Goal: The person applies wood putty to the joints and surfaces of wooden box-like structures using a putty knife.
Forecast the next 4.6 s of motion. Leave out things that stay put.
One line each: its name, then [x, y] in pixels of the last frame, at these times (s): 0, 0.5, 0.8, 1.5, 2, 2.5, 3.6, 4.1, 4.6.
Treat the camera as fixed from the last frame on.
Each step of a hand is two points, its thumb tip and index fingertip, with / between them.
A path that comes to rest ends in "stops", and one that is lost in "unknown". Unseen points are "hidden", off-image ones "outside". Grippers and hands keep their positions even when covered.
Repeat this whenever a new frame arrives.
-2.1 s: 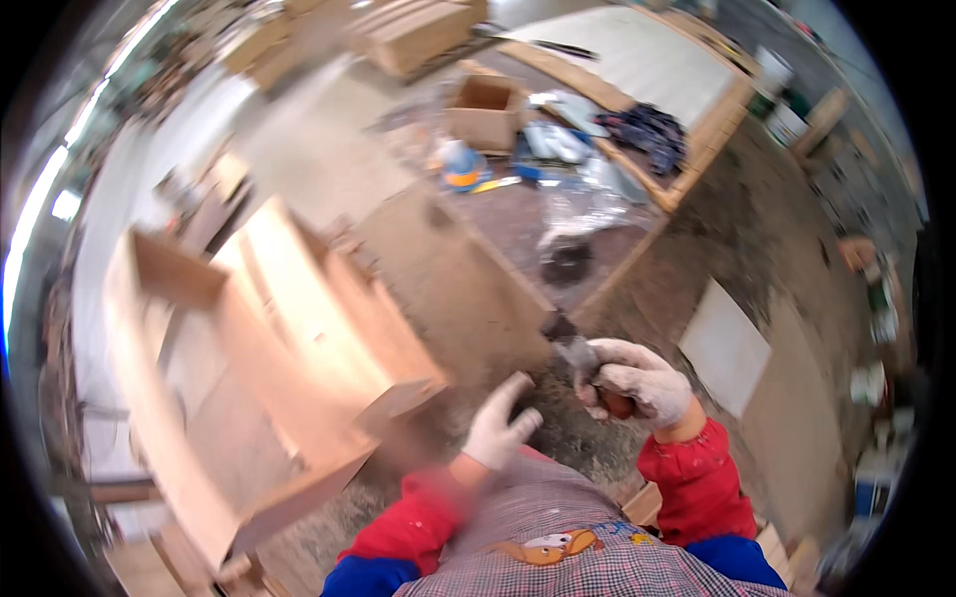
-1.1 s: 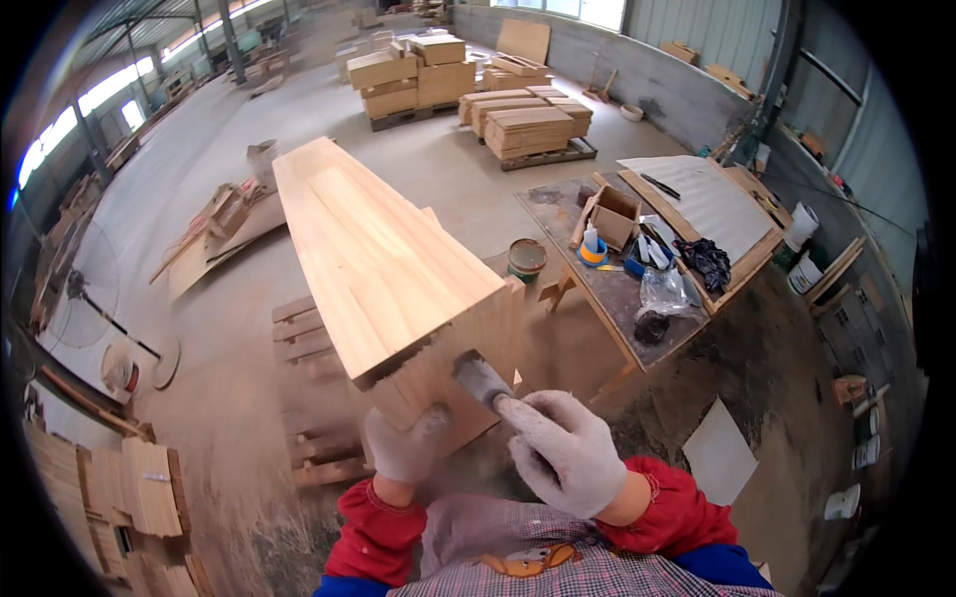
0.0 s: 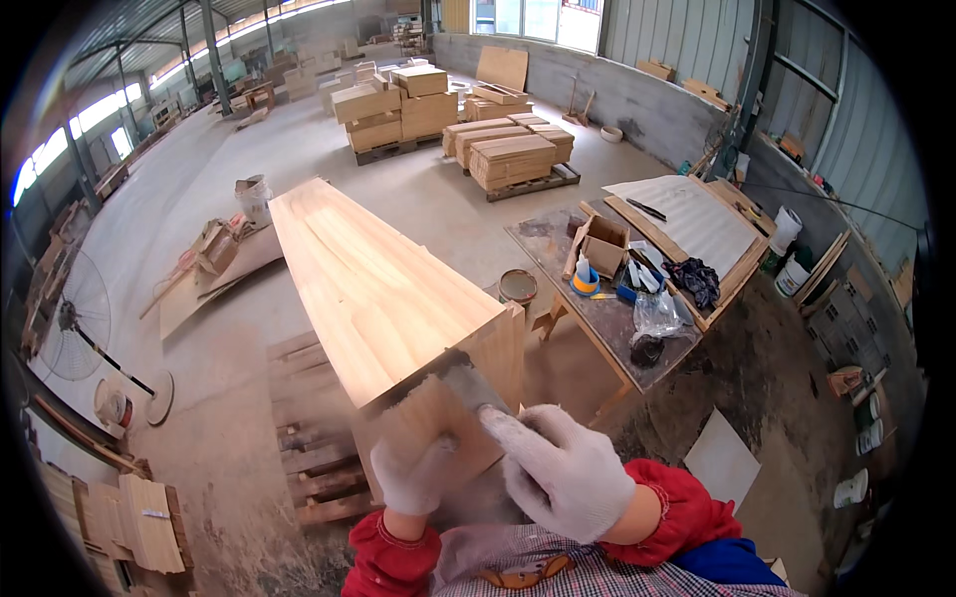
putty knife: [482, 401] [496, 386] [483, 381] [525, 333] [488, 385] [513, 377] [573, 339] [547, 394] [567, 407]
long wooden drawer frame: [385, 306] [381, 306] [382, 305] [382, 309] [378, 310] [384, 309] [384, 338] [389, 354] [408, 361]
left hand: [439, 440]/[433, 420] [441, 443]/[438, 427] [443, 445]/[431, 424] [430, 453]/[416, 420] [424, 452]/[413, 426] [422, 452]/[412, 433] [421, 449]/[411, 428] [474, 493]/[472, 473] [353, 346]/[352, 313]
right hand: [521, 461]/[495, 413] [536, 430]/[502, 391] [550, 414]/[507, 388] [569, 380]/[545, 339] [561, 418]/[521, 391] [570, 419]/[537, 388] [623, 389]/[599, 342] [552, 409]/[537, 397] [567, 416]/[552, 409]

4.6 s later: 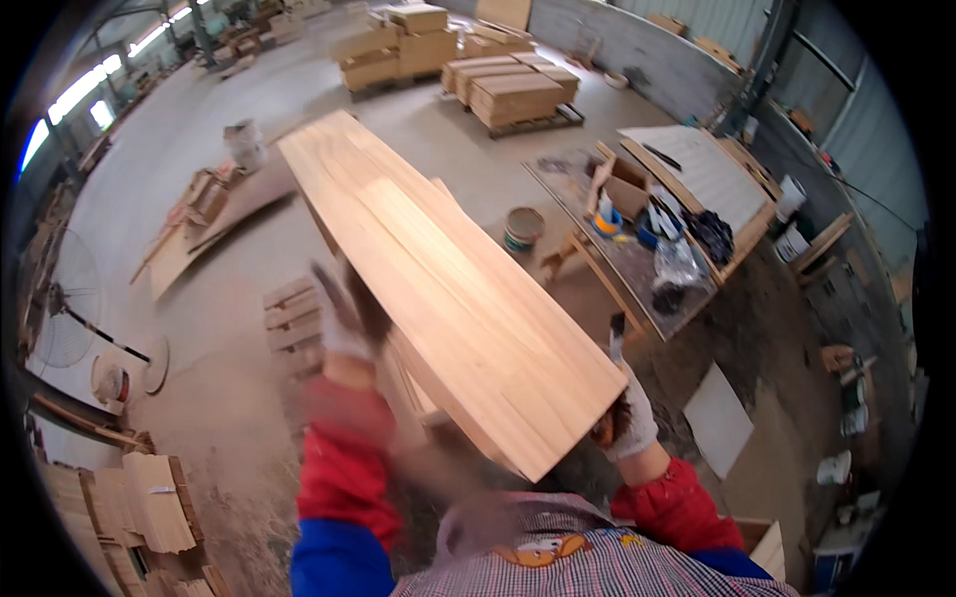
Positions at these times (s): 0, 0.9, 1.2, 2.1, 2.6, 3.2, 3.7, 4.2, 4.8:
putty knife: [615, 352] [671, 551] [645, 594] outside hidden hidden hidden hidden hidden
long wooden drawer frame: [448, 298] [671, 446] [690, 467] outside hidden hidden outside hidden hidden
left hand: [386, 283]/[385, 245] [649, 589]/[668, 576] outside [722, 590]/[726, 595] unknown
right hand: [616, 362]/[599, 354] [668, 556]/[663, 545] [646, 587]/[646, 577] outside unknown

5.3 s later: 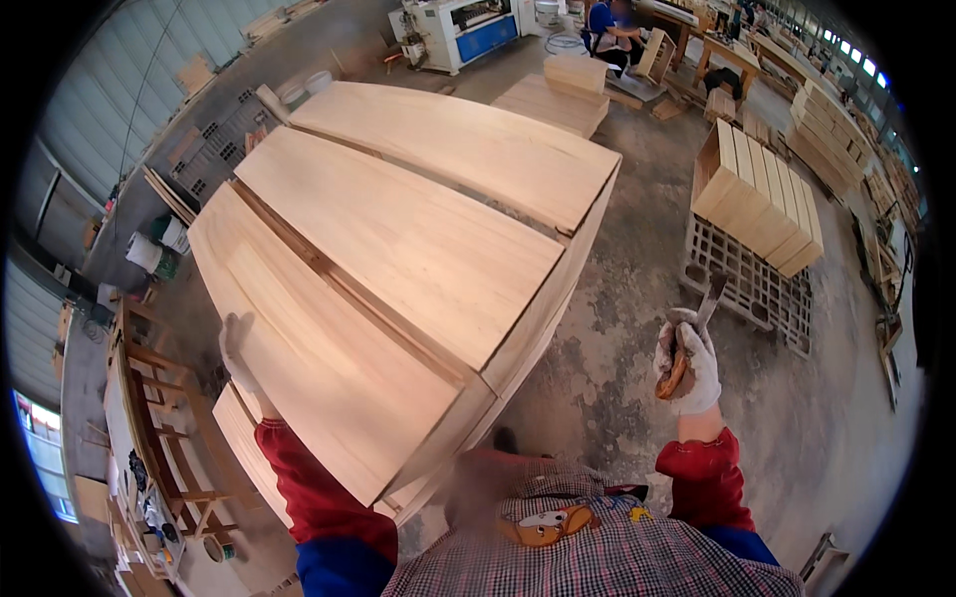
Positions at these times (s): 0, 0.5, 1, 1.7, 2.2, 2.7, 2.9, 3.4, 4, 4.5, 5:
putty knife: [705, 310] [688, 334] [698, 255] [685, 232] [697, 214] [723, 208] [722, 205] [547, 418] outside outside outside
long wooden drawer frame: [321, 343] [346, 341] [328, 315] [331, 289] [323, 294] [337, 295] [339, 290] [295, 294] stops
left hand: [225, 333]/[238, 314] [235, 319]/[243, 299] [264, 290]/[268, 269] [283, 285]/[285, 254] [287, 286]/[284, 255] [277, 285]/[275, 262] [267, 280]/[273, 262] [411, 553]/[407, 541] outside outside outside
right hand: [687, 329]/[675, 316] [692, 327]/[678, 316] [688, 254]/[671, 243] [676, 236]/[656, 228] [686, 204]/[665, 194] [712, 211]/[699, 195] [713, 206]/[698, 191] [530, 459]/[518, 452] outside outside outside

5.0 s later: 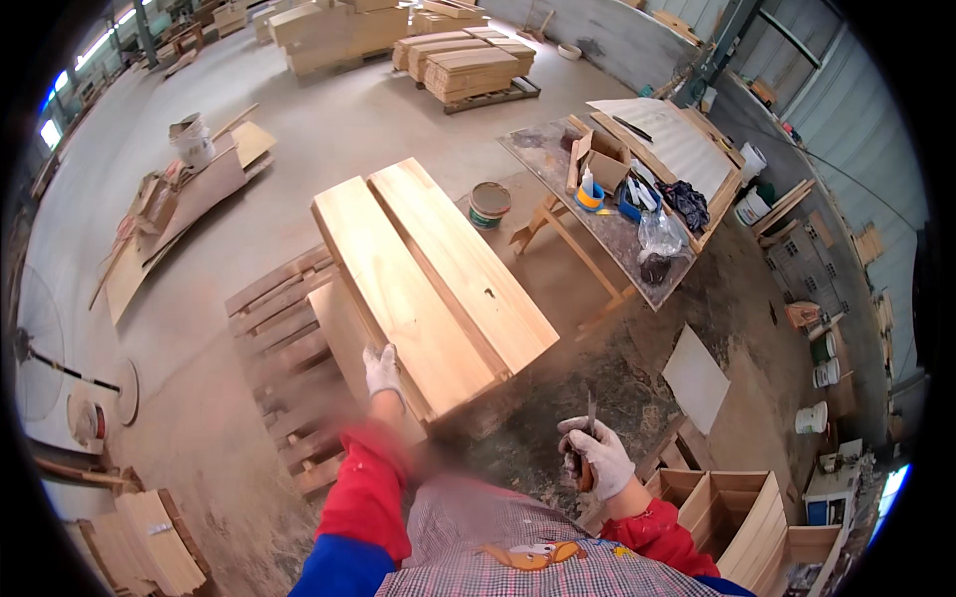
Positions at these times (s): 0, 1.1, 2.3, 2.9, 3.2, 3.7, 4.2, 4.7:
putty knife: [592, 422] [581, 375] [576, 215] [634, 274] [628, 262] [616, 211] [610, 138] [609, 135]
long wooden drawer frame: [351, 346] [363, 369] [276, 292] [496, 283] [490, 268] [457, 238] [447, 229] [446, 229]
left hand: [387, 349]/[373, 343] [365, 412]/[362, 416] [148, 515]/[165, 536] [334, 260]/[300, 314] [369, 228]/[336, 238] [443, 217]/[462, 163] [393, 171]/[405, 134] [397, 168]/[408, 133]
right hand: [575, 434]/[565, 429] [565, 390]/[564, 387] [586, 208]/[573, 200] [645, 242]/[627, 246] [638, 233]/[623, 235] [641, 209]/[618, 209] [628, 173]/[618, 144] [628, 166]/[617, 143]

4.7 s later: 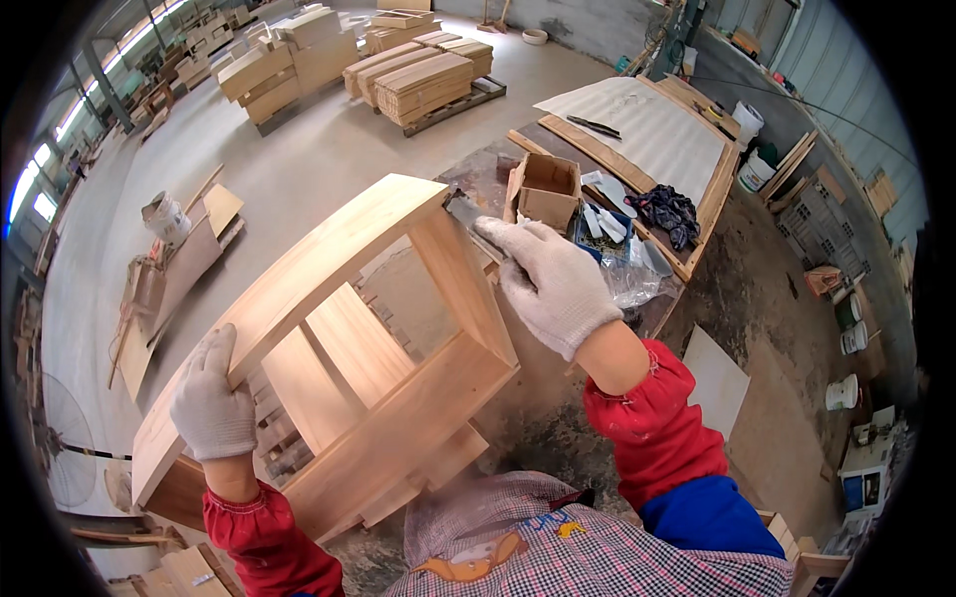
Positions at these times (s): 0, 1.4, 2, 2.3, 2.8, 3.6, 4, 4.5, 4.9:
putty knife: [478, 224] [530, 376] [532, 373] [534, 373] [486, 364] [270, 439] [371, 501] [343, 386] [388, 400]
long wooden drawer frame: [336, 358] [356, 362] [354, 367] [343, 391] [292, 438] [251, 484] [288, 514] [286, 477] [332, 467]
left hand: [227, 367]/[224, 325] [206, 338]/[196, 304] [208, 336]/[195, 304] [215, 337]/[208, 308] [228, 390]/[204, 355] [186, 458]/[178, 418] [225, 503]/[247, 499] outside [459, 587]/[433, 561]
right hand: [515, 265]/[494, 230] [545, 396]/[537, 375] [547, 394]/[537, 375] [552, 394]/[541, 374] [500, 395]/[485, 353] [257, 465]/[273, 398] [346, 491]/[351, 458] [341, 416]/[327, 386] [367, 433]/[352, 399]

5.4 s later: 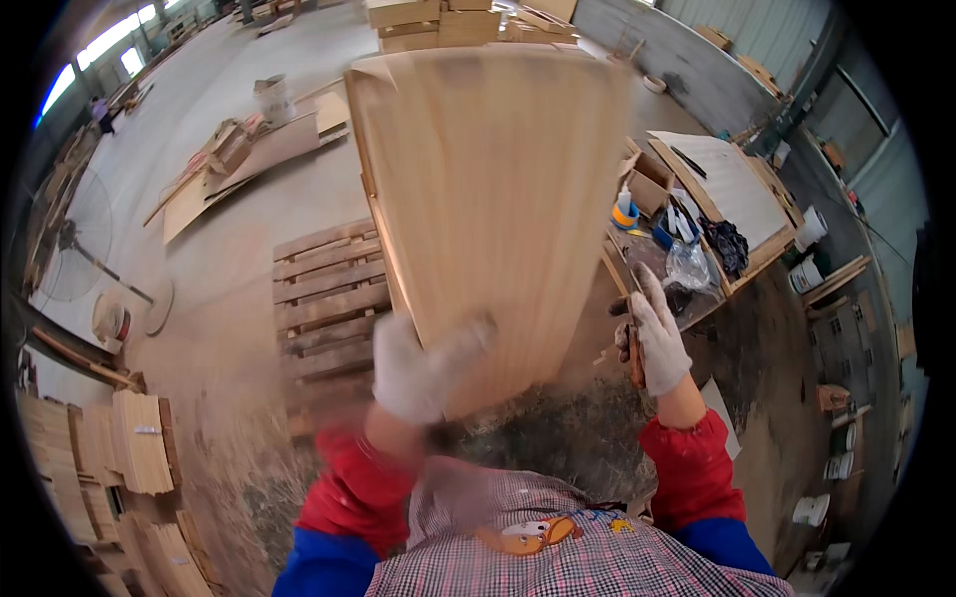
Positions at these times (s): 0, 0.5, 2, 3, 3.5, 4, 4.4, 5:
putty knife: [635, 291] [487, 357] [485, 348] [567, 311] [491, 334] [509, 335] [518, 331] [529, 316]
long wooden drawer frame: [485, 224] [477, 144] [475, 136] [471, 138] [475, 133] [471, 135] stops
left hand: [484, 334]/[473, 311] [433, 89]/[437, 84] [430, 81]/[432, 77] [424, 85]/[430, 83] [415, 88]/[416, 80] [418, 91]/[419, 83] [405, 93]/[408, 88] [393, 94]/[408, 84]
right hand: [633, 300]/[632, 271] [506, 430]/[500, 358] [498, 416]/[494, 353] [603, 361]/[575, 311] [513, 403]/[500, 342] [520, 396]/[515, 336] [531, 386]/[526, 335] [541, 371]/[539, 324]

